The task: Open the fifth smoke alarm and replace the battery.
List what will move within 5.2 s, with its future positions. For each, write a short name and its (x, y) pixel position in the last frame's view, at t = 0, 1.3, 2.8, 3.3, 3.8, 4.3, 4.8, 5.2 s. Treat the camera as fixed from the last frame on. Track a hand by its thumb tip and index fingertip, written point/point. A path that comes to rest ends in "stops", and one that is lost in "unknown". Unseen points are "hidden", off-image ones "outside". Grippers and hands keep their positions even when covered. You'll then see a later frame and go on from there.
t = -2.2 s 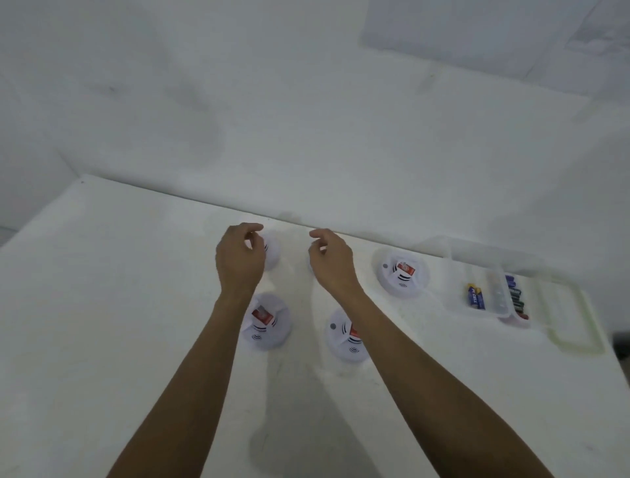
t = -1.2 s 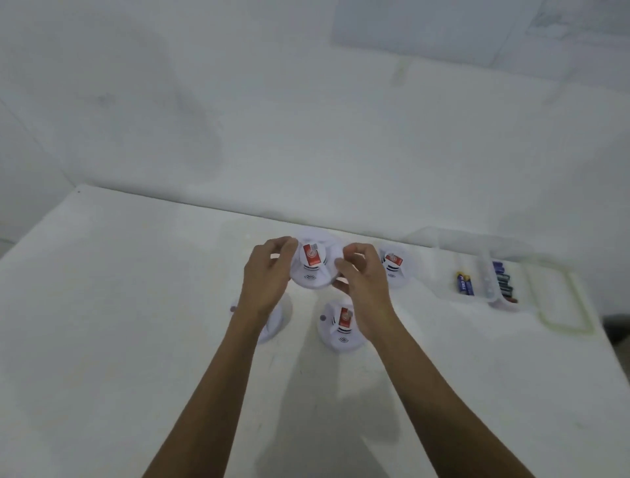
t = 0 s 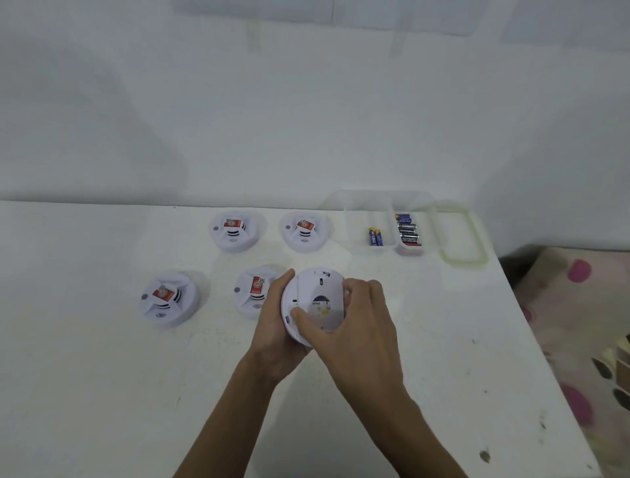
white round smoke alarm: (314, 306) (322, 297) (289, 295) (292, 300) (296, 301) (301, 306) (303, 304) (303, 301)
white battery cover plate: (321, 304) (332, 298) (368, 310) (354, 327) stops
black Eveready battery: hidden hidden (286, 272) (290, 277) (294, 278) (301, 284) stops
blue and yellow battery: hidden hidden (287, 282) (291, 288) (295, 289) (300, 294) (303, 294) (306, 290)
left hand: (296, 282)/(315, 280) (302, 278)/(340, 281) (279, 278)/(312, 279) (288, 275)/(326, 278) (277, 278)/(299, 269) (271, 283)/(304, 281) (274, 280)/(304, 276) (274, 283)/(309, 279)
right hand: (292, 307)/(340, 272) (304, 303)/(337, 260) (374, 299)/(358, 296) (352, 327)/(366, 324) (338, 288)/(338, 288) (316, 290)/(318, 284) (317, 276)/(321, 276) (324, 273)/(329, 277)

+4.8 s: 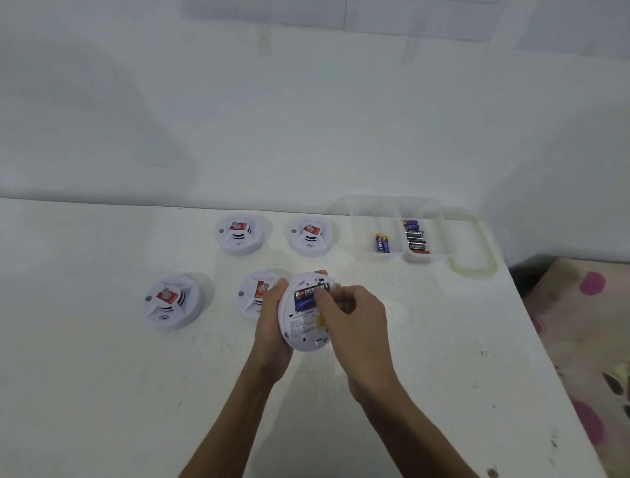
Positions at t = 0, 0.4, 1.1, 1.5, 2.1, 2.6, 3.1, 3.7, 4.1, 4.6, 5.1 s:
black Eveready battery: (310, 291) (310, 289) (307, 292) (316, 300) (323, 296) (405, 223) (411, 234) (418, 246) hidden hidden hidden
blue and yellow battery: (308, 303) (312, 299) hidden hidden hidden (410, 220) (417, 232) (425, 248) stops
left hand: (279, 287)/(309, 284) (279, 290)/(315, 288) (281, 282)/(306, 288) (296, 302)/(313, 294) (295, 287)/(315, 296) (297, 287)/(320, 292) (296, 288)/(318, 293) (296, 289)/(323, 293) (298, 291)/(322, 292) (297, 287)/(315, 295) (294, 285)/(310, 295)
right hand: (324, 285)/(327, 284) (330, 282)/(336, 286) (304, 290)/(295, 285) (305, 301)/(296, 295) (306, 300)/(313, 291) (395, 234)/(395, 224) (420, 248)/(405, 244) (417, 217)/(410, 215) (383, 235)/(382, 232) (378, 241)/(379, 239) (373, 247)/(372, 241)

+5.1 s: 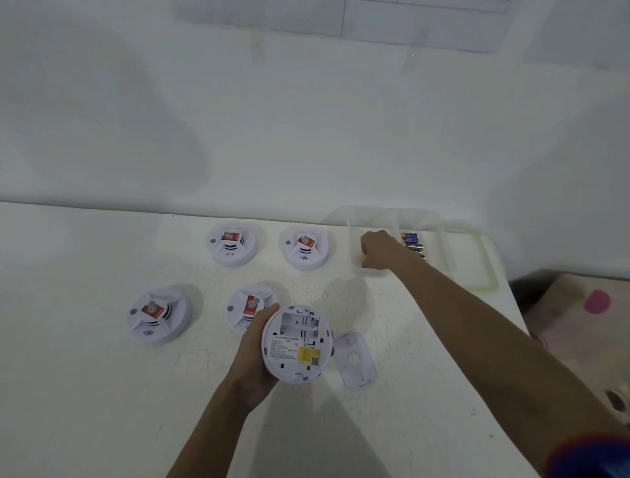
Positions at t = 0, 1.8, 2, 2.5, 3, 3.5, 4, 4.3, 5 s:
white round smoke alarm: (297, 344) (299, 343) (299, 346) (299, 353) (296, 346) (293, 341) (285, 339) stops
blue and yellow PKCell battery: hidden (306, 314) (304, 321) (297, 325) (297, 325) (291, 320) (285, 319) stops
blue and yellow PKCell battery: hidden (324, 308) (320, 310) (309, 314) (323, 303) (310, 323) (288, 325) (286, 322) (283, 325)
right hand: (369, 261)/(369, 254) (304, 310)/(296, 302) (300, 326)/(288, 313) (282, 336)/(296, 324) (304, 300)/(315, 289) (305, 318)/(314, 307) (308, 323)/(318, 315) (304, 326)/(312, 315) (307, 318)/(318, 311)

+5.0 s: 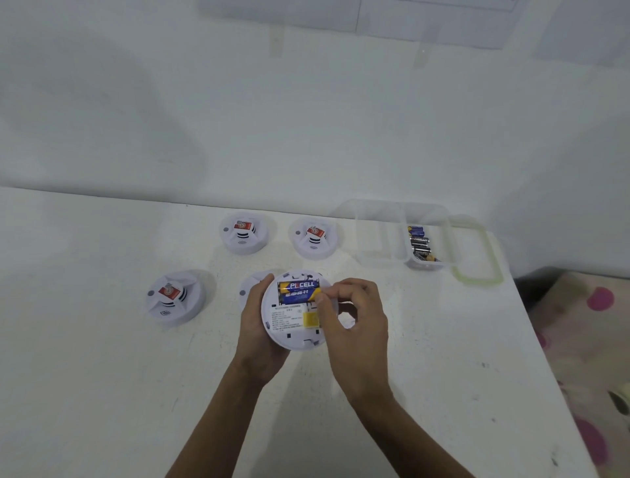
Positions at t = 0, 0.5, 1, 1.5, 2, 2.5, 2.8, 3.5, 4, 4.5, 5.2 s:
white battery cover plate: (346, 321) (346, 321) (346, 321) (346, 321) (357, 338) (363, 336) (375, 293) (308, 312) (309, 313) (305, 312) (295, 312)
left hand: (271, 317)/(297, 293) (263, 300)/(291, 279) (278, 273)/(290, 284) (269, 274)/(292, 257) (278, 279)/(316, 282) (281, 280)/(318, 282) (278, 284)/(317, 288) (280, 286)/(301, 287) (276, 289)/(306, 287) (274, 295)/(296, 290) (262, 289)/(297, 277)
right hand: (319, 295)/(330, 290) (319, 299)/(325, 290) (313, 297)/(317, 288) (320, 295)/(321, 284) (346, 334)/(372, 322) (356, 327)/(364, 332) (362, 292)/(376, 306) (282, 321)/(311, 294) (282, 323)/(310, 296) (280, 301)/(304, 289) (311, 302)/(308, 291)

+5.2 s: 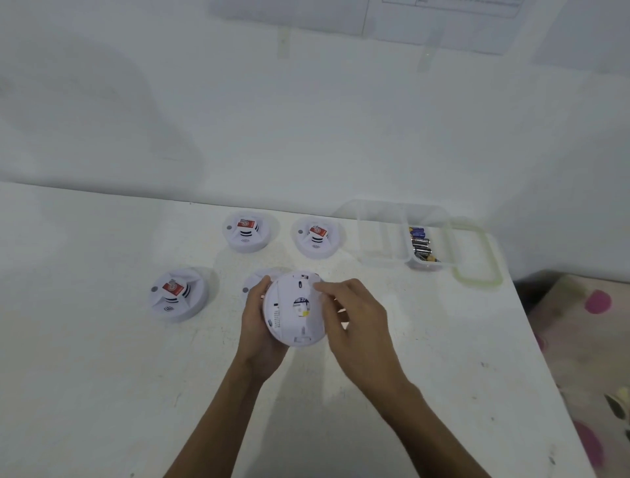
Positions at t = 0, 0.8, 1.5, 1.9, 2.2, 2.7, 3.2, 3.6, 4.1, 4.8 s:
white round smoke alarm: (297, 309) (323, 292) (325, 296) (325, 297) stops
left hand: (266, 285)/(301, 274) (296, 275)/(302, 260) (295, 289)/(302, 268) (296, 291)/(303, 271) (297, 292)/(305, 272) (295, 293)/(303, 271) (305, 294)/(308, 270) stops
right hand: (316, 298)/(312, 288) (353, 289)/(343, 279) (359, 296)/(350, 279) (361, 297)/(352, 278) (361, 298)/(352, 280) (361, 300)/(352, 280) (358, 302)/(353, 281) (352, 305)/(352, 281) stops

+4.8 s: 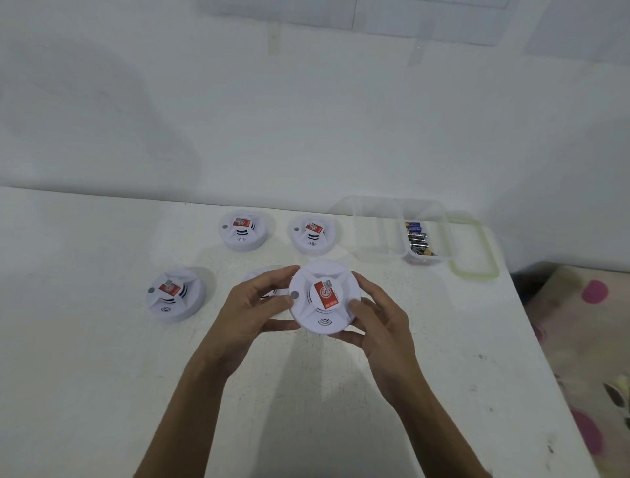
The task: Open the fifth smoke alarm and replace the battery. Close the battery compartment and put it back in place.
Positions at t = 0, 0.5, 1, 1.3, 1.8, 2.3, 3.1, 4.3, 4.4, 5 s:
white round smoke alarm: (325, 297) (325, 297) (325, 298) (320, 301) (248, 282) (160, 239) (158, 227) (166, 229) stops
left hand: (299, 293)/(304, 269) (298, 293)/(305, 269) (302, 295)/(308, 272) (296, 297)/(300, 275) (208, 285)/(214, 271) (120, 236)/(131, 224) (126, 235)/(133, 222) (343, 266)/(355, 262) (376, 273)/(385, 272) (433, 248)/(438, 271)
right hand: (348, 301)/(348, 277) (350, 301)/(349, 277) (349, 303)/(350, 279) (345, 305)/(348, 287) (273, 289)/(270, 279) (174, 243)/(170, 248) (175, 236)/(161, 227) (424, 247)/(413, 237) (456, 251)/(444, 242) (495, 266)/(513, 258)

